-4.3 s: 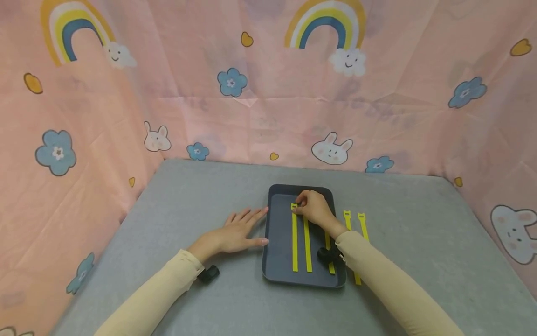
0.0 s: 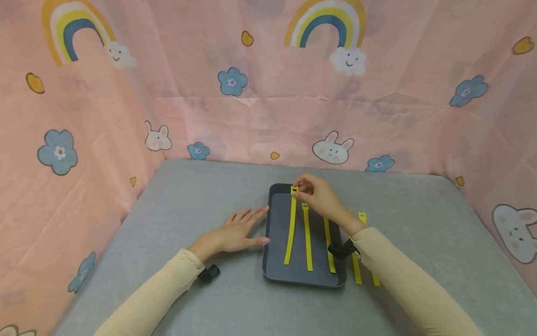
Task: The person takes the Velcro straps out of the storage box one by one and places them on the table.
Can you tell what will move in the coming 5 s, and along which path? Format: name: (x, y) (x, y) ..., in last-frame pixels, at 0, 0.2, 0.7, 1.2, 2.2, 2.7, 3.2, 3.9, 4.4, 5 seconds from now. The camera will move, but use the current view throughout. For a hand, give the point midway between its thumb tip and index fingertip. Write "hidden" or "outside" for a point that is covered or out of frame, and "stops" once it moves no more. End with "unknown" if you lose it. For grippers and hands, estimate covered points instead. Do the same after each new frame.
yellow Velcro strap: (292, 225) (294, 221) (300, 217) (307, 206) (332, 200) (346, 202) (362, 208) (387, 225) (399, 240) (396, 250)
right hand: (300, 191) (302, 187) (306, 184) (315, 176) (345, 168) (360, 168) (374, 174) (399, 189) (409, 202) (401, 210)

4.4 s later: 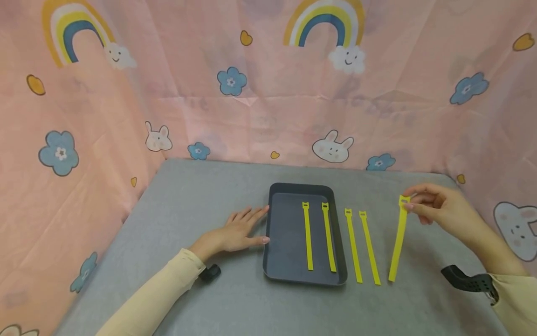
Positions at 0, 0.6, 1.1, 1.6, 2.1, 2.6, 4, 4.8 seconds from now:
yellow Velcro strap: (399, 238) (397, 249) (393, 250) (389, 253) (386, 253) stops
right hand: (409, 200) (401, 209) (396, 209) (390, 212) (384, 215) stops

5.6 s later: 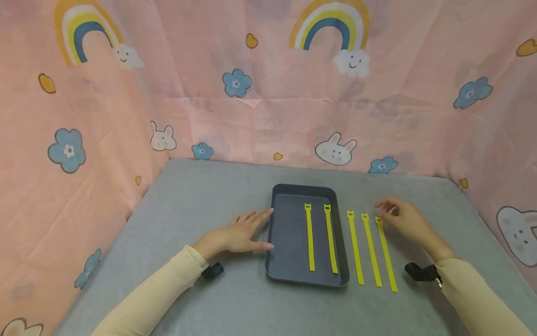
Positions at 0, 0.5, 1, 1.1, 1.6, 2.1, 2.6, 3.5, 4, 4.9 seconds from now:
right hand: (383, 210) (362, 201) (343, 199) (339, 199) (326, 201) (318, 202) (315, 206) stops

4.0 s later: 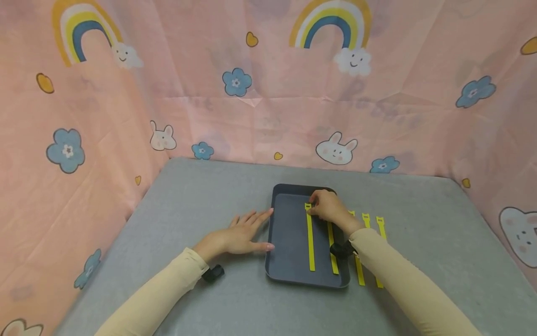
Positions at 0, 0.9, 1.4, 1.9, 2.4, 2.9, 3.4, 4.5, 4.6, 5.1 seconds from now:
right hand: (316, 207) (316, 208) (316, 208) (316, 208) (315, 207) (315, 206) (313, 205) (305, 208) stops

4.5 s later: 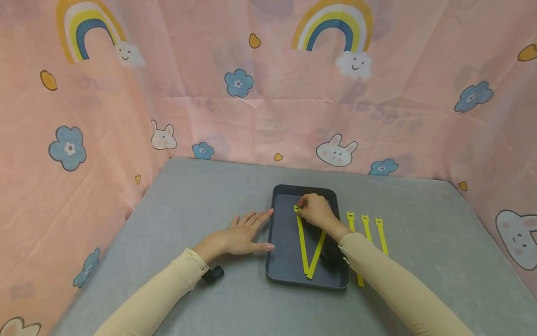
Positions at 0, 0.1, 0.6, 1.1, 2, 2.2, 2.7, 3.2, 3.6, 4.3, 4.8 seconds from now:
yellow Velcro strap: (302, 239) (301, 239) (301, 239) (300, 239) (303, 240) (303, 240) (302, 239) (302, 238) (301, 232) (298, 226) (301, 221)
right hand: (305, 209) (304, 209) (303, 207) (303, 209) (304, 211) (302, 209) (302, 209) (301, 209) (301, 203) (304, 195) (307, 189)

